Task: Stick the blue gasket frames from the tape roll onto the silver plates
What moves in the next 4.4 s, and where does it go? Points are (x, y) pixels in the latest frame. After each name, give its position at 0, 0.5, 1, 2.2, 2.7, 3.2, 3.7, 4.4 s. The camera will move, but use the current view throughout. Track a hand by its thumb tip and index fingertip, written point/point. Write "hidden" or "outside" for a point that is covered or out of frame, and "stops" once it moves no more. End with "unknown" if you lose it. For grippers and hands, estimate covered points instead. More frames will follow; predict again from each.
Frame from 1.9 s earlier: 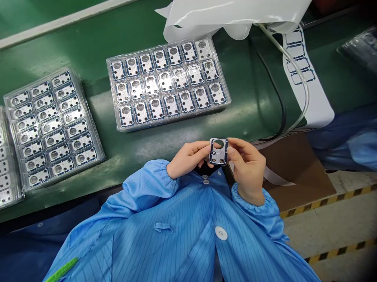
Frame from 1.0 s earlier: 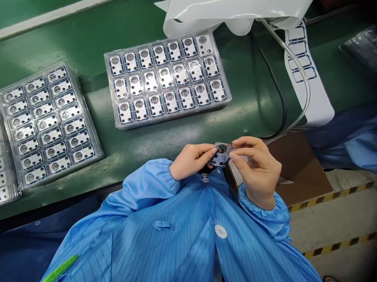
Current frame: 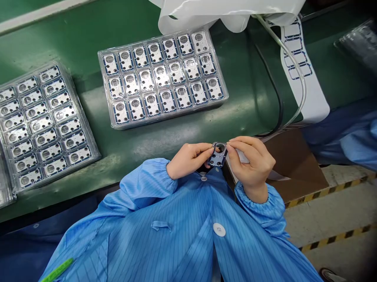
silver plate with blue gasket: (218, 154) (218, 154) (217, 153) (219, 153) (221, 148) (223, 150) (220, 151) (221, 146)
left hand: (217, 151)/(216, 160) (217, 150)/(218, 159) (215, 148)/(223, 149) (218, 159)/(223, 149) (218, 157)/(221, 147) (217, 153)/(219, 151) (215, 153)/(218, 152) (219, 153)/(216, 150)
right hand: (229, 147)/(226, 146) (235, 144)/(228, 143) (226, 144)/(224, 150) (227, 144)/(224, 149) (239, 142)/(227, 143) (225, 148)/(228, 130) (224, 149)/(220, 141) (233, 145)/(229, 137)

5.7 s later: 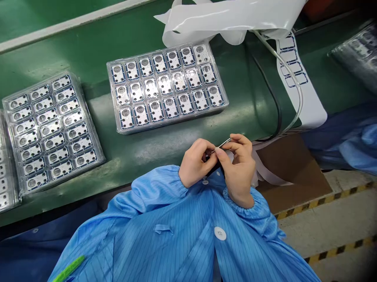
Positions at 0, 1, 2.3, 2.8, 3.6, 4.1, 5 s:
silver plate with blue gasket: (221, 146) (223, 143) (223, 148) (224, 149) (221, 143) (222, 145) (217, 152)
left hand: (216, 152)/(215, 154) (218, 151)/(215, 152) (218, 148)/(215, 152) (219, 151)/(215, 154) (218, 144)/(211, 148) (219, 145)/(212, 148) (218, 145)/(212, 153)
right hand: (217, 150)/(220, 149) (219, 149)/(222, 149) (226, 143)/(225, 135) (221, 143)/(221, 139) (228, 145)/(230, 134) (226, 141)/(226, 134) (222, 147)/(220, 141)

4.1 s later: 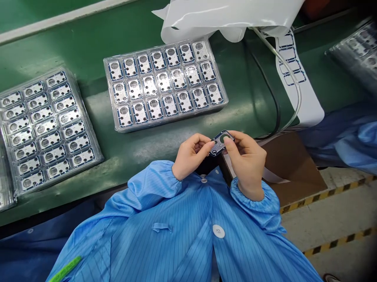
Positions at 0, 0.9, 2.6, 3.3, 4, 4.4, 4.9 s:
silver plate with blue gasket: (221, 143) (216, 150) (195, 45) (195, 53) (190, 43) outside outside
clear tray of gasketed plates: (166, 84) (166, 84) (166, 84) (159, 91) (161, 88) (91, 77) (12, 161)
left hand: (219, 143)/(212, 146) (218, 143)/(212, 151) (206, 21)/(201, 21) (111, 106)/(107, 110) (110, 113)/(118, 120) (32, 131)/(56, 125) (26, 203)/(37, 187)
right hand: (226, 139)/(226, 132) (222, 145)/(220, 139) (214, 135)/(213, 126) (217, 94)/(219, 93) unknown

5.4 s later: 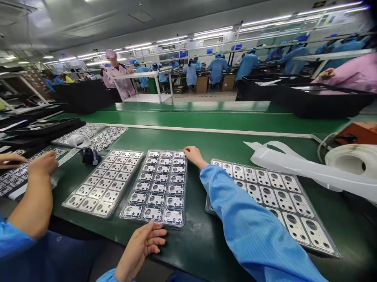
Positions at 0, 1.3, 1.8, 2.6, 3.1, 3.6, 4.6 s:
right hand: (181, 151)/(183, 151) outside outside outside unknown

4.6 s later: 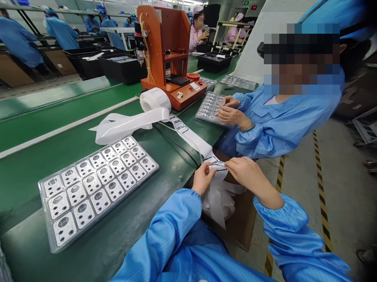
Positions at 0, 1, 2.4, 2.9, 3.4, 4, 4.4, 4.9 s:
white tape strip with blue gaskets: (207, 155) (191, 142) stops
blue gasket frame: (217, 166) hidden (162, 196) (154, 205) (149, 213) (147, 213) (146, 214) (145, 215)
silver plate with holes: (64, 229) (64, 229) (63, 235) (139, 217) (142, 214) stops
left hand: (216, 171)/(213, 165) (136, 230)/(139, 214) (70, 236)/(65, 227) (136, 214)/(143, 211) (138, 214)/(146, 207) stops
right hand: (226, 165)/(227, 168) (197, 187)/(194, 181) (166, 202)/(167, 197) (156, 213)/(159, 209) (154, 219)/(154, 216) (153, 217)/(153, 216) (152, 218)/(152, 217) (152, 218)/(151, 219)

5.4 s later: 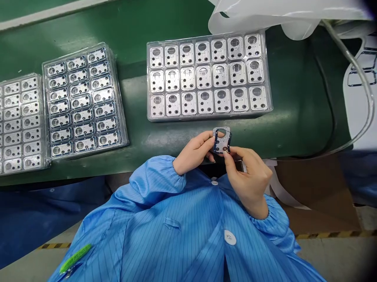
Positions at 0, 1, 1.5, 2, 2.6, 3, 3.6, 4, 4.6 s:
right hand: (228, 153)/(225, 151) (227, 153)/(226, 151) (228, 151)/(226, 150) (228, 152)/(226, 151) (228, 151)/(225, 149) (229, 156)/(222, 145) (232, 160)/(222, 147) (234, 157)/(225, 145) (234, 156)/(229, 144)

